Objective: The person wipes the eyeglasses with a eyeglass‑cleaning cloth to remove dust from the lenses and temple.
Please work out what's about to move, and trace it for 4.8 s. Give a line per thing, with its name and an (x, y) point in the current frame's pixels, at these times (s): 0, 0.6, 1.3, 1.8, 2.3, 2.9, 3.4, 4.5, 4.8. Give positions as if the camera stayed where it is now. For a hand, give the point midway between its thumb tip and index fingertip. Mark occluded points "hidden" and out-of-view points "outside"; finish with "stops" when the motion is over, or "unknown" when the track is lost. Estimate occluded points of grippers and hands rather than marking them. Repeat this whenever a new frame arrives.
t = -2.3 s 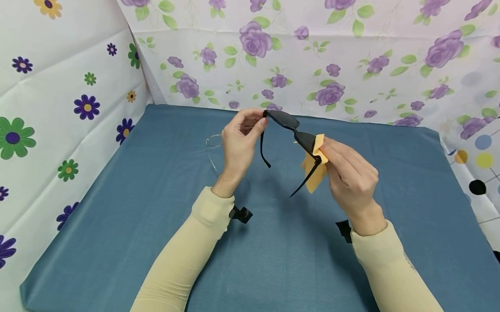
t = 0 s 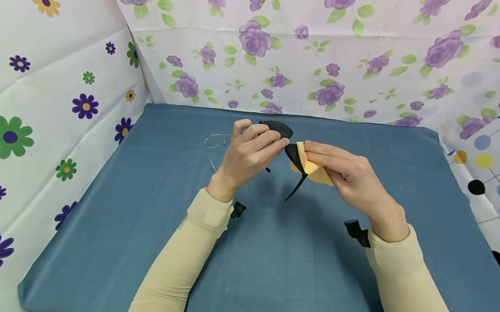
black sunglasses: (288, 142) (284, 140) (281, 139) (279, 140) (283, 139) (284, 143) (280, 140) (287, 146) (285, 144)
yellow cleaning cloth: (311, 166) (304, 169) (292, 159) (310, 173) (302, 168) (316, 177) (314, 181) (322, 182) (323, 179)
right hand: (308, 160) (304, 169) (291, 165) (302, 162) (297, 163) (305, 157) (308, 161) (309, 154) (309, 153)

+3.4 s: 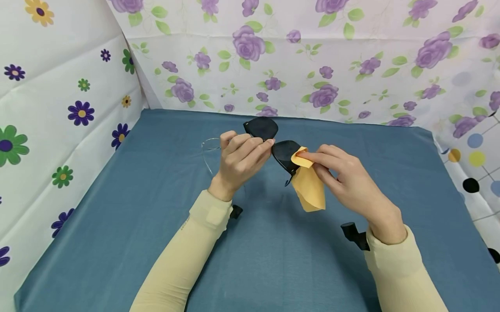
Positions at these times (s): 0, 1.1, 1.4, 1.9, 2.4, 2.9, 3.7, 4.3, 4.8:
black sunglasses: (274, 143) (281, 149) (279, 146) (281, 146) (274, 141) (279, 145) (286, 147) (287, 150) (278, 143)
yellow cleaning cloth: (308, 182) (316, 183) (317, 181) (309, 174) (317, 174) (322, 174) (309, 164) (303, 162) (320, 175)
left hand: (270, 141) (276, 148) (273, 145) (277, 148) (267, 139) (273, 144) (284, 152) (282, 150) (273, 143)
right hand: (302, 162) (302, 156) (303, 155) (293, 160) (305, 160) (309, 150) (298, 158) (296, 166) (314, 166)

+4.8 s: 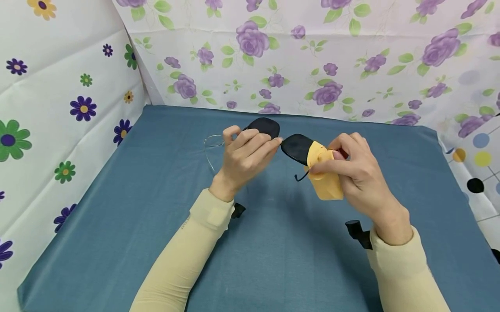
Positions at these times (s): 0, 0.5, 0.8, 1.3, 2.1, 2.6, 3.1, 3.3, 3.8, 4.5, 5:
black sunglasses: (282, 141) (289, 145) (291, 148) (288, 145) (290, 147) (281, 140) (278, 136) (280, 136) (279, 136) (279, 137) (285, 140)
yellow cleaning cloth: (324, 173) (315, 174) (314, 156) (334, 171) (322, 176) (325, 177) (325, 165) (320, 167) (319, 169) stops
left hand: (276, 140) (283, 146) (287, 149) (282, 145) (284, 148) (274, 136) (269, 134) (271, 135) (270, 134) (270, 136) (278, 140)
right hand: (318, 164) (302, 157) (306, 152) (325, 144) (311, 149) (316, 153) (322, 143) (316, 146) (313, 147) stops

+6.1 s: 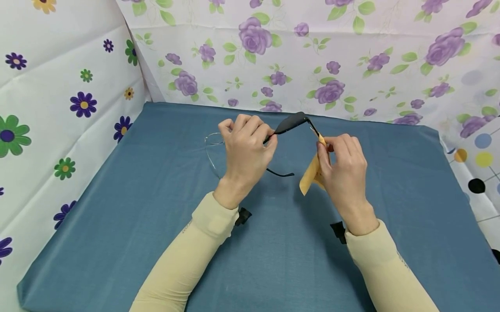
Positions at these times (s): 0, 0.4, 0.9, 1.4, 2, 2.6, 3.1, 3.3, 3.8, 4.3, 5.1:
black sunglasses: (277, 132) (285, 139) (289, 141) (278, 131) (266, 126) (282, 137) (285, 140) (288, 143) (285, 138) (260, 123) (263, 128)
yellow cleaning cloth: (313, 171) (316, 170) (324, 170) (312, 172) (314, 168) (318, 170) (318, 170) (321, 168) (314, 169) (316, 165) (322, 163)
left hand: (268, 134) (276, 139) (282, 140) (269, 129) (260, 125) (274, 136) (278, 139) (279, 142) (274, 138) (253, 124) (261, 131)
right hand: (316, 143) (317, 142) (315, 144) (308, 151) (307, 152) (309, 147) (311, 146) (313, 143) (319, 140) (315, 142) (324, 138)

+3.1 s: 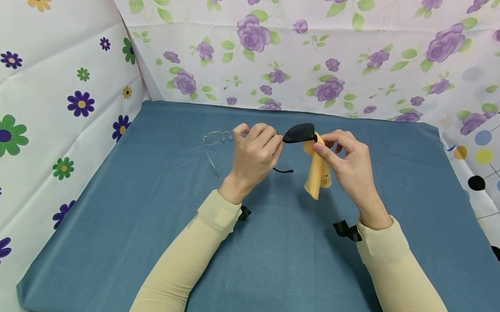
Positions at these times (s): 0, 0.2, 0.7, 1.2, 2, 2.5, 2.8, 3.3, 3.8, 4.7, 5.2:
black sunglasses: (284, 139) (287, 141) (284, 137) (259, 121) (262, 127) (264, 130) (262, 127) (259, 124) (259, 122) (285, 135) (292, 141)
yellow cleaning cloth: (317, 168) (320, 166) (313, 167) (315, 163) (321, 161) (325, 164) (324, 162) (326, 161) (329, 160) (274, 176) (270, 194)
left hand: (277, 137) (278, 141) (273, 137) (252, 123) (260, 129) (261, 132) (258, 129) (256, 125) (255, 124) (282, 137) (290, 145)
right hand: (310, 145) (312, 142) (318, 139) (314, 140) (323, 136) (321, 138) (323, 137) (327, 135) (329, 135) (285, 163) (277, 170)

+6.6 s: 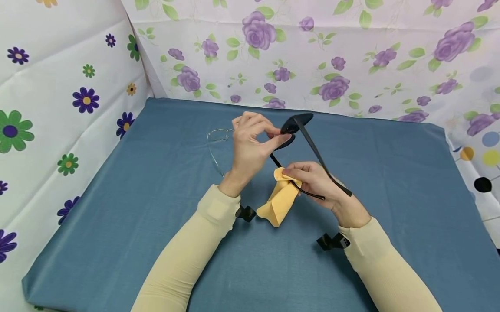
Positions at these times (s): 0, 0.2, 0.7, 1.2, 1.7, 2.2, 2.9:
black sunglasses: (287, 133) (294, 139) (308, 153) (292, 137) (280, 132) (267, 124) (281, 129)
yellow cleaning cloth: (280, 198) (280, 199) (279, 199) (285, 199) (289, 202) (301, 204) (301, 205)
left hand: (282, 137) (290, 141) (302, 151) (288, 142) (276, 137) (264, 129) (277, 134)
right hand: (279, 175) (279, 176) (282, 165) (279, 175) (282, 183) (295, 184) (289, 187)

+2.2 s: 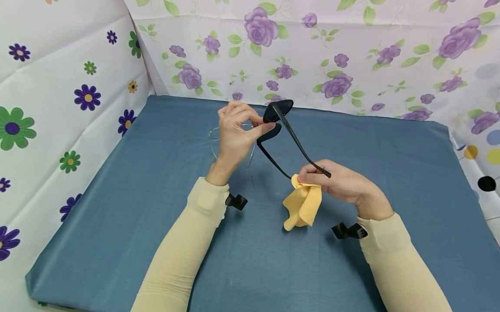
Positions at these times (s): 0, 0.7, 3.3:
black sunglasses: (270, 122) (283, 127) (295, 133)
yellow cleaning cloth: (303, 203) (303, 204) (291, 180)
left hand: (266, 127) (280, 132) (290, 137)
right hand: (297, 182) (291, 185) (297, 155)

